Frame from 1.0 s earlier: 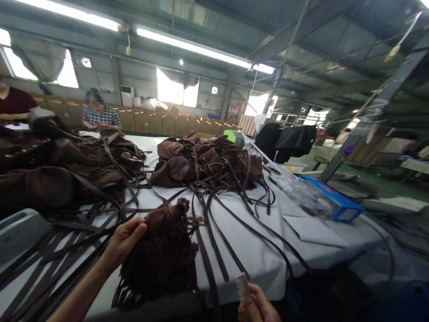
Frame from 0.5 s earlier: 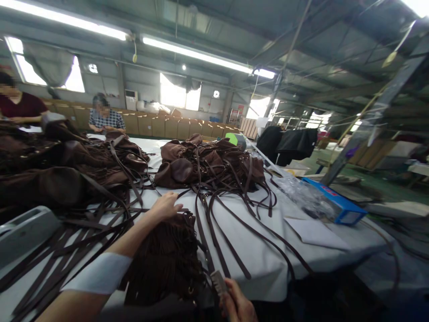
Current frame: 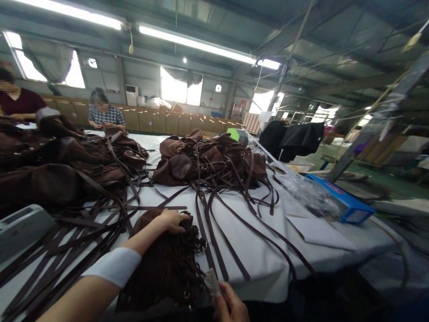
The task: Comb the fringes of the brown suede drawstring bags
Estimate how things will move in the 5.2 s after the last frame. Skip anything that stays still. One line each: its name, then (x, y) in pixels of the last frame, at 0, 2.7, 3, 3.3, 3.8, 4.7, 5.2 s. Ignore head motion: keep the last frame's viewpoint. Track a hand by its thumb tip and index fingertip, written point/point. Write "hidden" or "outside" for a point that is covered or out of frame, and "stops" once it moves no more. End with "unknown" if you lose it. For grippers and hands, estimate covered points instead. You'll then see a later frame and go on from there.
brown suede fringed drawstring bag: (164, 264) (175, 258) (186, 261) (185, 264) (184, 257) (203, 276) (209, 286)
white plastic comb: (213, 286) (252, 282) (202, 248) (217, 254) (246, 264) (239, 254) (245, 295)
left hand: (186, 229)/(186, 218) (167, 225)/(164, 225) (171, 232)/(167, 229) (164, 225)/(164, 224) (162, 222)/(160, 213) (182, 241)/(183, 239) (196, 252)/(195, 256)
right hand: (218, 290)/(212, 283) (260, 282)/(260, 261) (204, 260)/(206, 233) (221, 284)/(210, 260) (248, 260)/(239, 270) (235, 229)/(230, 241) (246, 288)/(234, 273)

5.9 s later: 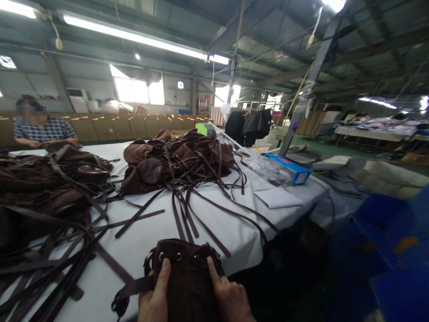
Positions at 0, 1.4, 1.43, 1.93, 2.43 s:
brown suede fringed drawstring bag: (188, 284) (164, 266) (164, 266) (157, 265) hidden
left hand: (166, 255)/(167, 256) (135, 248)/(134, 249) (137, 245)/(137, 246) (134, 241)/(137, 241) unknown
right hand: (228, 285)/(209, 260) (263, 232)/(252, 219) (258, 231)/(249, 218) (186, 271)/(175, 243) (257, 263)/(238, 244)

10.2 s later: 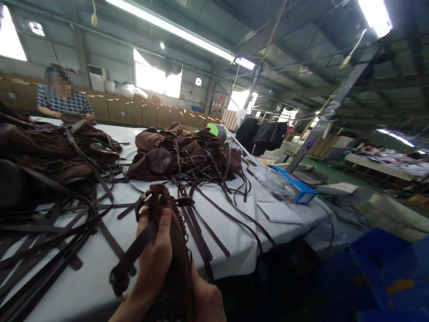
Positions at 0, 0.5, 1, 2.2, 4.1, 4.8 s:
brown suede fringed drawstring bag: (174, 255) (168, 247) (161, 231) (161, 241) outside outside
white plastic comb: (225, 264) (235, 267) hidden (247, 284) (249, 316) outside
left hand: (164, 207)/(159, 202) (147, 211)/(141, 207) (143, 197)/(134, 194) (141, 206)/(134, 205) unknown
right hand: (192, 282)/(191, 251) (251, 298)/(237, 268) unknown

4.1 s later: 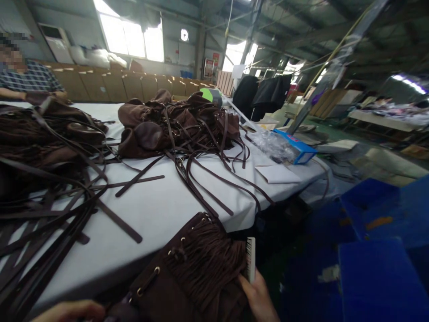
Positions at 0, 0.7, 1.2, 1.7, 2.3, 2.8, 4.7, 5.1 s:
brown suede fringed drawstring bag: (191, 277) (223, 305) (229, 303) (211, 272) (205, 272) (204, 276) (206, 276) (207, 287)
white plastic comb: (251, 260) (257, 273) (261, 282) (300, 281) (221, 261) (239, 259) hidden (224, 262)

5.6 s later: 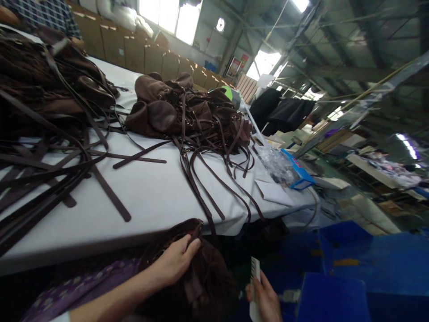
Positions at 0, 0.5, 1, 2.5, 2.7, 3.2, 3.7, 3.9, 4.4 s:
brown suede fringed drawstring bag: (191, 277) (189, 280) (189, 281) (190, 289) (190, 294) (193, 294) (188, 300) (189, 304) (186, 301)
white plastic comb: (255, 286) (234, 261) (204, 262) (264, 280) (219, 280) (231, 257) (227, 299) (223, 272) (239, 290)
left hand: (200, 238)/(200, 248) (198, 250)/(200, 245) (202, 255)/(202, 249) (196, 271)/(198, 261) (196, 258)/(198, 258) (201, 296)/(205, 277) (194, 261)/(192, 269) (193, 283)/(191, 283) (187, 267)/(189, 270)
right hand: (249, 267)/(251, 263) (248, 281)/(238, 260) (220, 287)/(212, 259) (266, 291)/(265, 271) (236, 309)/(230, 286) (246, 284)/(235, 259) (244, 321)/(239, 301) (243, 298)/(227, 270) (246, 314)/(245, 284)

